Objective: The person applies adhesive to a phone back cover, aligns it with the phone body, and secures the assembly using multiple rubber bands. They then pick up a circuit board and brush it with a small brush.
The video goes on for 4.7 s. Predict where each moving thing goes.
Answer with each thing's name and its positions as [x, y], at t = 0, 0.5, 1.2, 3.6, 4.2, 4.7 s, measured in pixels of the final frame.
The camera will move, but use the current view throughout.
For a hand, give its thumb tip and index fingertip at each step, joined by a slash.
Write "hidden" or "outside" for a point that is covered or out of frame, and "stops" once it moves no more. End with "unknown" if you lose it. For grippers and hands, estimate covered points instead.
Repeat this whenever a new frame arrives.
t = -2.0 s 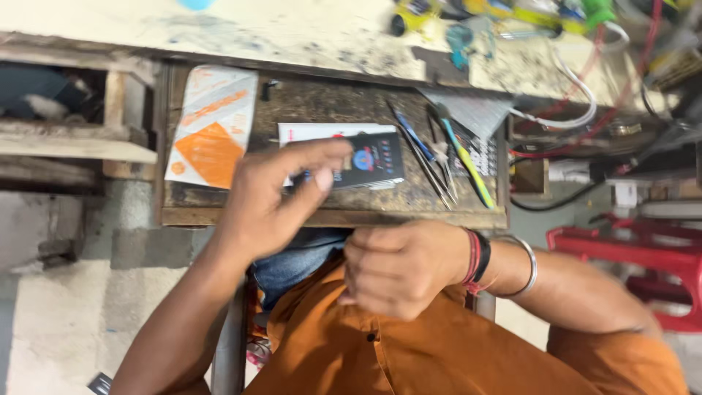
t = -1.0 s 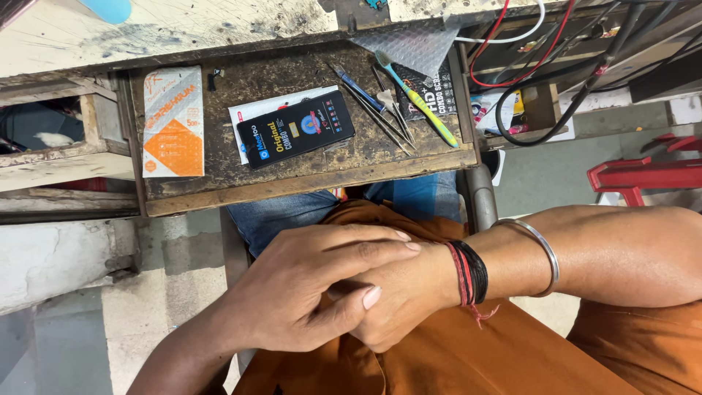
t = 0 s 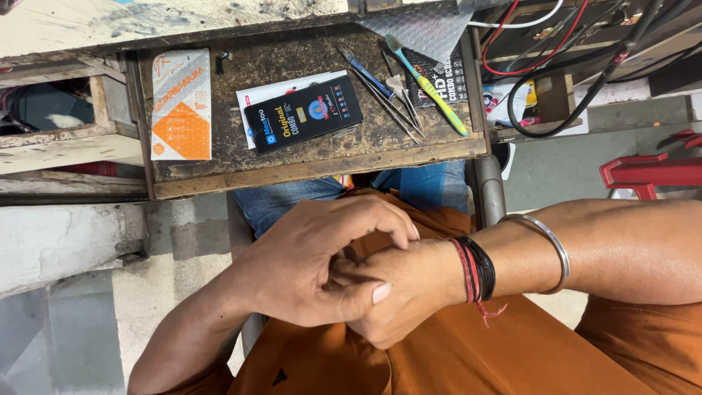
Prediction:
left hand: [385, 288]/[399, 237] [379, 255]/[386, 211] [387, 263]/[418, 235] unknown
right hand: [378, 308]/[361, 283] [385, 293]/[378, 267] [369, 299]/[358, 283] [496, 181]/[493, 200] [529, 147]/[520, 149] [354, 128]/[335, 58]

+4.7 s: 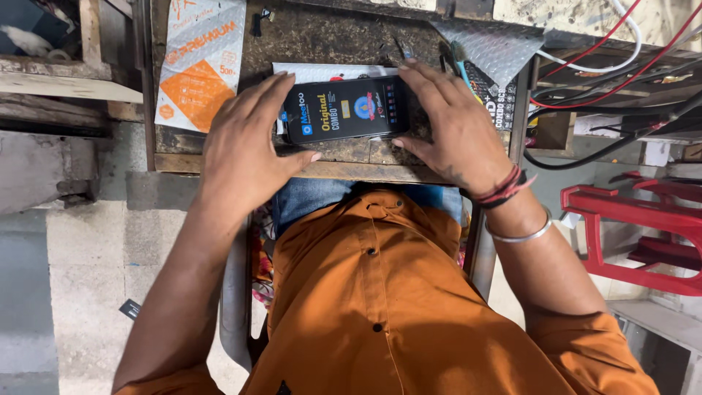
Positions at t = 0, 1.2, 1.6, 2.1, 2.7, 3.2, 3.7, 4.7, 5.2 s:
phone with black printed screen film: [346, 109] [304, 108] [298, 105] [294, 107] [297, 113] [348, 146] [352, 185] [363, 209] [360, 213]
left hand: [315, 156]/[285, 72] [269, 144]/[248, 63] [275, 116]/[257, 51] [282, 112]/[262, 66] [265, 99]/[241, 49] [300, 133]/[278, 91] [299, 177]/[277, 138] [312, 211]/[292, 181] [330, 221]/[318, 194]
right hand: [399, 141]/[404, 66] [371, 140]/[372, 74] [365, 140]/[352, 66] [362, 138]/[347, 76] [366, 120]/[361, 88] [409, 169]/[409, 143] [424, 222]/[421, 193] [415, 236]/[422, 207] [409, 227]/[414, 205]

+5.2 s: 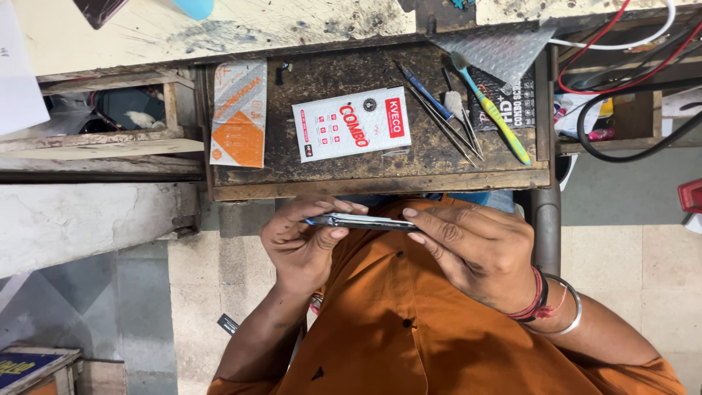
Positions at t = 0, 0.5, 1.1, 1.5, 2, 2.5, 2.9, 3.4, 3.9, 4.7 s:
phone with black printed screen film: [367, 223] [368, 223] [379, 209] [421, 186] [439, 176] [440, 177] [423, 180] [347, 182] [352, 197] [341, 204]
left hand: [339, 232]/[326, 208] [355, 234]/[344, 210] [384, 216]/[351, 162] [417, 216]/[391, 186] [416, 220]/[403, 212] [415, 222]/[411, 179] [408, 215]/[391, 167] [336, 190]/[313, 159] [340, 205]/[307, 161] [338, 214]/[331, 190]
right hand: [415, 233]/[412, 211] [405, 236]/[403, 210] [408, 221]/[412, 197] [426, 202]/[425, 180] [433, 204]/[428, 177] [435, 202]/[429, 172] [429, 200]/[425, 173] [397, 224]/[400, 197] [403, 227]/[403, 201] [400, 236]/[403, 209]

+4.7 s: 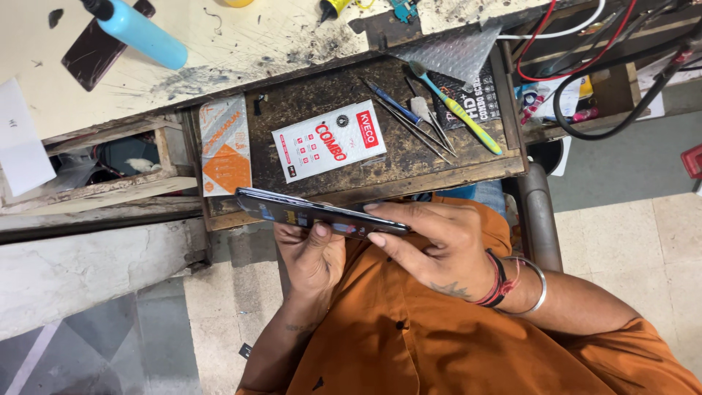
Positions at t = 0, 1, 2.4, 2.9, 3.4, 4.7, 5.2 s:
phone with black printed screen film: [322, 215] [323, 231] [355, 203] [346, 203] [340, 203] [369, 229] [338, 196]
yellow rubber band: outside outside outside outside outside [385, 168] [428, 163]
left hand: [323, 225]/[313, 203] [338, 240]/[313, 216] [356, 257]/[265, 188] [363, 224]/[370, 189] [344, 204]/[342, 197] [360, 227]/[363, 210] [331, 194]/[327, 176]
right hand: [379, 237]/[379, 211] [384, 234]/[375, 215] [409, 213]/[396, 195] [389, 226]/[364, 206] outside [400, 153]/[392, 155] [416, 190]/[397, 134]

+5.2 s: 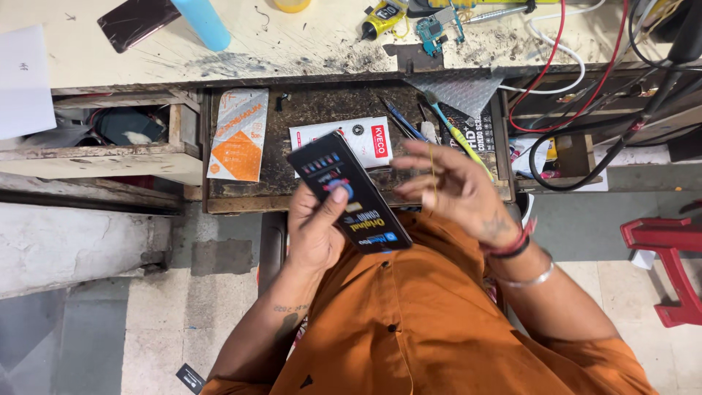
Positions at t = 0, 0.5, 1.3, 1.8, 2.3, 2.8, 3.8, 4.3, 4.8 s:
phone with black printed screen film: [349, 193] [378, 219] [346, 185] [304, 148] [284, 114] [287, 202] [386, 225] [395, 221] [376, 205]
yellow rubber band: [434, 176] [410, 202] [365, 179] [334, 171] [363, 235] [336, 211] [423, 221] [428, 217] [398, 206]
left hand: [343, 190]/[341, 173] [385, 218]/[378, 204] [348, 179]/[346, 165] [333, 152]/[320, 121] [299, 105]/[280, 80] [337, 202]/[304, 173] [401, 236]/[390, 209] [405, 235]/[398, 213] [390, 211]/[394, 192]
right hand: [422, 197]/[408, 148] [394, 226]/[392, 146] [383, 250]/[371, 238] [375, 258]/[377, 240] [409, 309]/[374, 320] [445, 252]/[380, 163] [405, 263]/[388, 195] [405, 237]/[400, 204] [419, 210]/[417, 167]

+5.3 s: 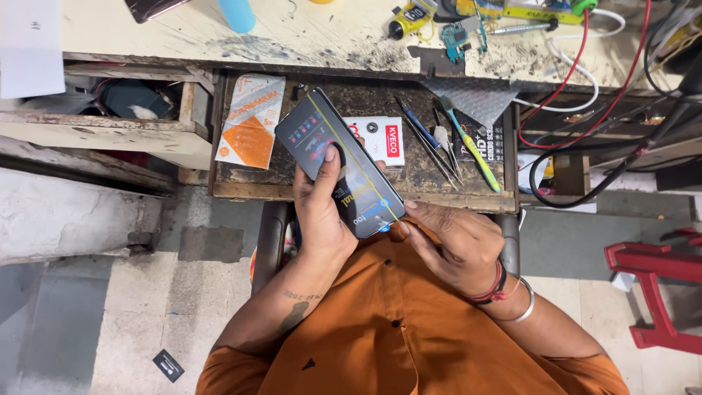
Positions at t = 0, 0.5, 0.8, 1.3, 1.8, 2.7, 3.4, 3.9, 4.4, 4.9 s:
phone with black printed screen film: [340, 165] [336, 169] [327, 181] [334, 189] [364, 190] [390, 210] [380, 182] [418, 183] [373, 167] [416, 211]
yellow rubber band: [354, 157] [350, 159] [345, 178] [354, 189] [380, 192] [405, 220] hidden hidden [400, 168] hidden
yellow rubber band: [426, 32] [426, 32] [426, 32] hidden hidden [463, 175] [441, 179] [457, 188] [406, 142] [418, 204]
left hand: [330, 151]/[335, 138] [327, 157]/[328, 140] [307, 165]/[319, 156] [325, 181]/[325, 170] [358, 174]/[362, 156] [386, 195]/[389, 167] [376, 187]/[368, 167] [415, 194]/[409, 172] [372, 164]/[368, 154] [410, 217]/[410, 197]
right hand: [405, 226]/[413, 204] [401, 221]/[409, 202] [437, 133]/[439, 122] [428, 29]/[432, 30] [404, 175]/[406, 168] [464, 179]/[439, 162] [496, 177]/[482, 191] [455, 216]/[440, 138] [544, 117]/[535, 102] [417, 230]/[402, 177]

